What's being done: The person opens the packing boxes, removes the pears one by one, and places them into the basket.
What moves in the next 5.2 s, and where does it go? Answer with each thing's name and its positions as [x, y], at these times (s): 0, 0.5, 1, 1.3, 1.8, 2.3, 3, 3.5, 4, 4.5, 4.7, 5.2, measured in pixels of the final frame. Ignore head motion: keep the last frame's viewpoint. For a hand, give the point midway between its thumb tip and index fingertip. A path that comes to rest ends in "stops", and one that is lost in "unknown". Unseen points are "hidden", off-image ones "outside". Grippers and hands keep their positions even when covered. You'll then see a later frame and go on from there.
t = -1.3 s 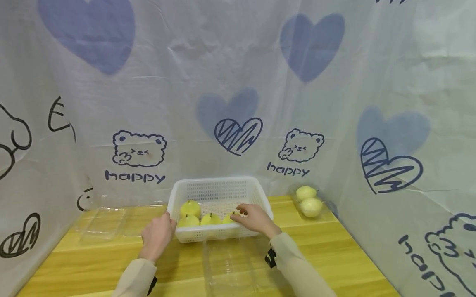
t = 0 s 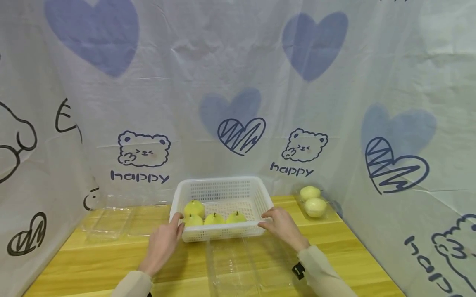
clear plastic clamshell box: [250, 267] [250, 267] [245, 268] [229, 270] [205, 271] [167, 271] [124, 268] [116, 267] [108, 266] stops
left hand: [186, 217] [213, 238] [205, 252] [191, 254] [168, 257] [136, 252] [92, 242] unknown

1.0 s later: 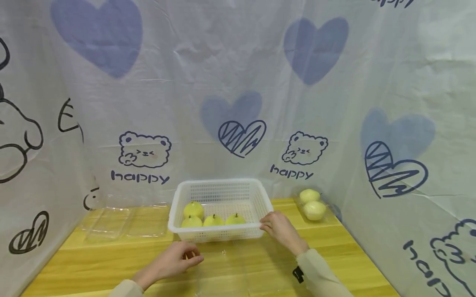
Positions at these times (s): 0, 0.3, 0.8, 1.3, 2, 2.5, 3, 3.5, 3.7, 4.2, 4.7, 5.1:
clear plastic clamshell box: [244, 270] [228, 271] [203, 273] [165, 272] [122, 268] [115, 267] [107, 266] stops
left hand: [204, 253] [190, 255] [167, 258] [135, 253] [91, 241] unknown
right hand: [257, 221] [258, 221] [257, 221] [257, 221] [257, 221] [257, 221] [258, 221] [257, 221] [258, 221] [262, 215] [279, 213] [290, 212]

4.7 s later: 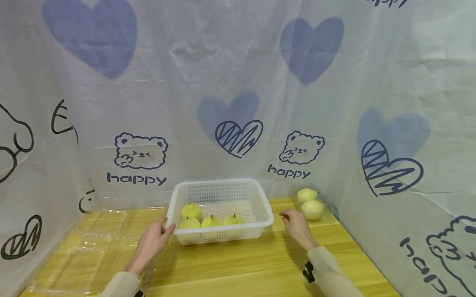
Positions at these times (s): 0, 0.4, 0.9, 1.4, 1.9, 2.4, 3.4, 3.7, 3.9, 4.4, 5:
clear plastic clamshell box: [309, 205] [309, 205] [310, 204] [310, 207] [306, 215] [304, 219] [291, 243] [286, 251] [283, 255] [271, 261] [251, 265]
yellow pear: [312, 210] [312, 210] [313, 207] [311, 214] [310, 221] [308, 227] [300, 250] [295, 259] [290, 267] [272, 272] [249, 276]
yellow pear: [306, 196] [306, 196] [307, 196] [307, 198] [303, 206] [299, 211] [281, 235] [278, 240] [277, 243] [267, 247] [248, 251]
right hand: [277, 212] [287, 212] [296, 213] [296, 210] [297, 206] [297, 209] [287, 233] [282, 236] [278, 235] [267, 237] [252, 239]

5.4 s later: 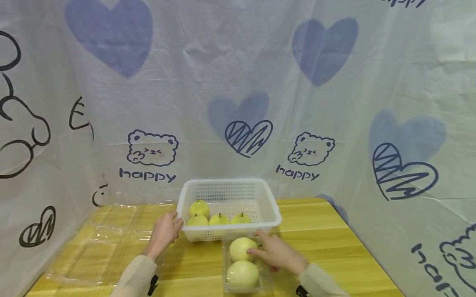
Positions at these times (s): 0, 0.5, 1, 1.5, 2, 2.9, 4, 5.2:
clear plastic clamshell box: [245, 265] [233, 265] [227, 266] stops
yellow pear: [242, 276] [231, 275] [226, 276] [220, 277] stops
yellow pear: [243, 250] [231, 251] [227, 251] [223, 249] stops
left hand: [181, 212] [181, 212] [181, 212] [185, 217] [204, 252] [206, 275] [207, 275] [208, 237]
right hand: [247, 240] [236, 240] [233, 238] [218, 260] [212, 271] stops

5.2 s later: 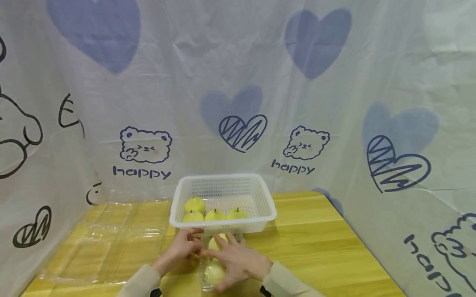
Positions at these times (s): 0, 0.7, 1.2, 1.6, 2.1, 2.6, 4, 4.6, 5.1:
clear plastic clamshell box: [222, 263] [222, 263] [222, 263] [222, 264] [221, 263] [221, 263] [220, 260] [233, 262] [243, 263]

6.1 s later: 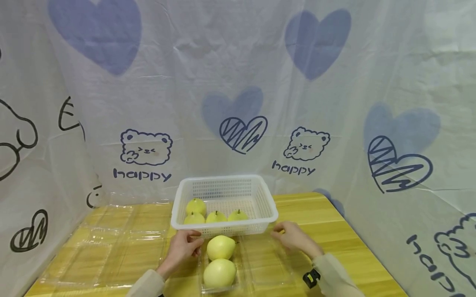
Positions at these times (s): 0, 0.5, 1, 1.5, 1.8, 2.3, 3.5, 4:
yellow pear: [219, 274] [219, 274] [221, 274] [222, 274] [224, 274] [224, 274] [218, 245] [212, 228]
left hand: [204, 232] [210, 239] [225, 259] [229, 262] [232, 263] [232, 264] [225, 238] [217, 221]
right hand: [268, 228] [264, 217] [255, 216] stops

